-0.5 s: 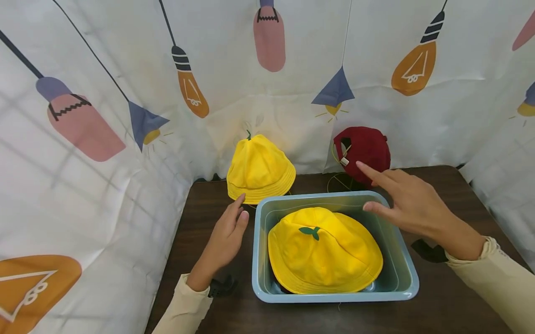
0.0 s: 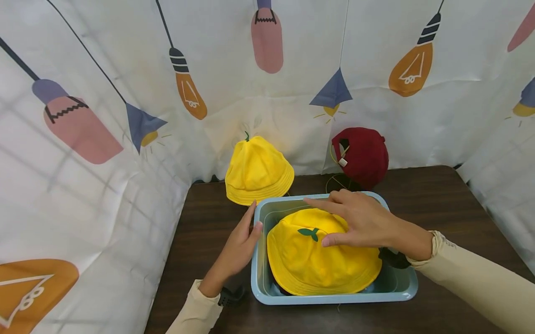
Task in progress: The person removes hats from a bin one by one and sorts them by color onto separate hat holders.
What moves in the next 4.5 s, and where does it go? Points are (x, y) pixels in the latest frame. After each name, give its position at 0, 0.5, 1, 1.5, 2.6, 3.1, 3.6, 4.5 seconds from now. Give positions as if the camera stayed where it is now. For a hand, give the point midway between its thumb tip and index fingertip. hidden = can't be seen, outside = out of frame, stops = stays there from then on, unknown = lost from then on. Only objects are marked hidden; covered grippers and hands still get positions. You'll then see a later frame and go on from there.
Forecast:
yellow bucket hat with green sprout: (323, 252) (323, 252) (322, 252) (322, 251) (326, 237) (331, 212) (320, 169) (263, 124)
right hand: (307, 225) (306, 232) (312, 233) (315, 229) (333, 206) (343, 180) (329, 133) (262, 85)

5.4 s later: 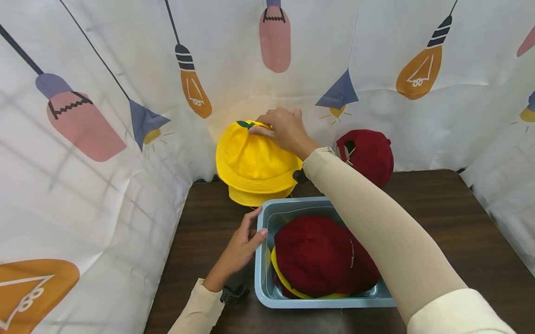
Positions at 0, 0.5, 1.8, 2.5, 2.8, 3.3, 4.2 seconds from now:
yellow bucket hat with green sprout: (257, 156) (257, 167) (263, 167) stops
left hand: (255, 222) (254, 222) (230, 161) (233, 162) (232, 164) stops
right hand: (243, 129) (245, 138) (274, 145) (273, 157) (274, 160) (275, 164) (278, 154)

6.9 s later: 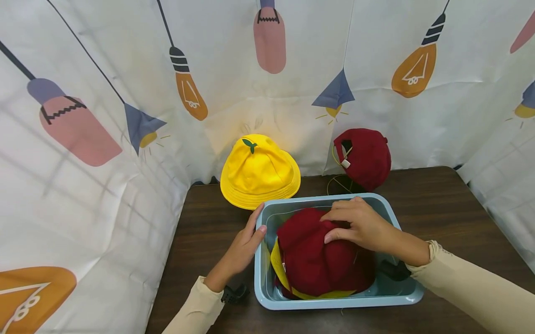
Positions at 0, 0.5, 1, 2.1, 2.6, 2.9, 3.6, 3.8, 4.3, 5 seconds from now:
dark red baseball cap: (323, 252) (323, 246) (329, 236) (374, 170) (387, 130) (382, 128) (367, 138) (367, 141) (371, 147) (370, 152)
right hand: (314, 236) (321, 227) (335, 215) (394, 140) (409, 93) (399, 91) (366, 107) (365, 111) (377, 118) (380, 131)

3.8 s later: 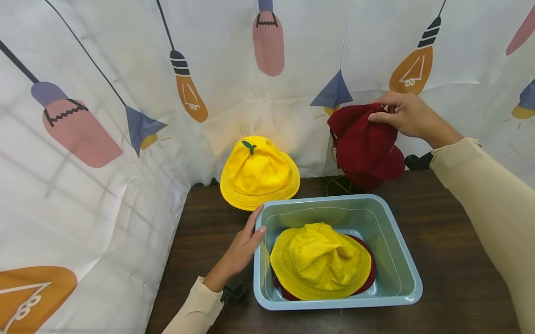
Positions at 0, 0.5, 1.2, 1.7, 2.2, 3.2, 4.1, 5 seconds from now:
dark red baseball cap: (365, 142) (369, 148) (368, 154) stops
left hand: (253, 219) (253, 219) (253, 219) (253, 219) (260, 210) (349, 130) (355, 136) unknown
right hand: (363, 112) (375, 120) (378, 132) (374, 135) (390, 129) (390, 148) (385, 149) (393, 141)

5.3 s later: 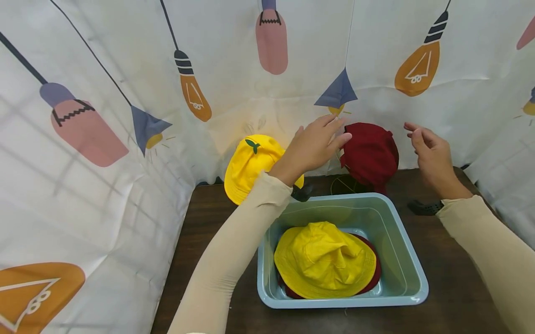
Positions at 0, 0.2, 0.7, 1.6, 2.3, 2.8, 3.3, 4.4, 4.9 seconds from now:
plain yellow bucket hat: (325, 260) (325, 260) (325, 260) (325, 260) (322, 260) (322, 261) (323, 257) (325, 206) (297, 160)
left hand: (342, 127) (317, 135) (261, 179) (257, 216) stops
right hand: (404, 128) (401, 127) (360, 169) (312, 242) (311, 250) (314, 248) (321, 238) (331, 161) (298, 114)

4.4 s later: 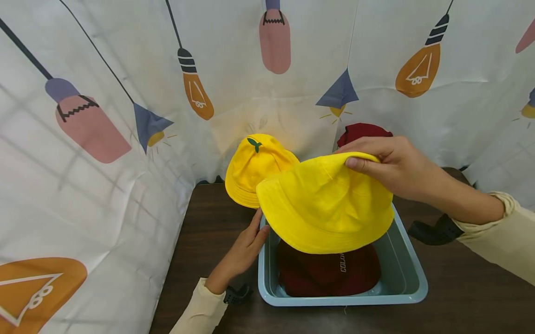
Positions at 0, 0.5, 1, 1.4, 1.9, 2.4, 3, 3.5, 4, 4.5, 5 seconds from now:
plain yellow bucket hat: (328, 204) (301, 158) (270, 129) (262, 137) (259, 161) (262, 164) (264, 164) (268, 164) (267, 164) (265, 167) (263, 168)
left hand: (257, 216) (256, 216) (257, 218) (258, 218) (257, 218) (258, 217) (227, 170) (231, 150) (231, 159) (226, 166) (223, 152)
right hand: (334, 160) (302, 113) (262, 84) (248, 102) (241, 130) (243, 128) (277, 127) (281, 146) (279, 149) stops

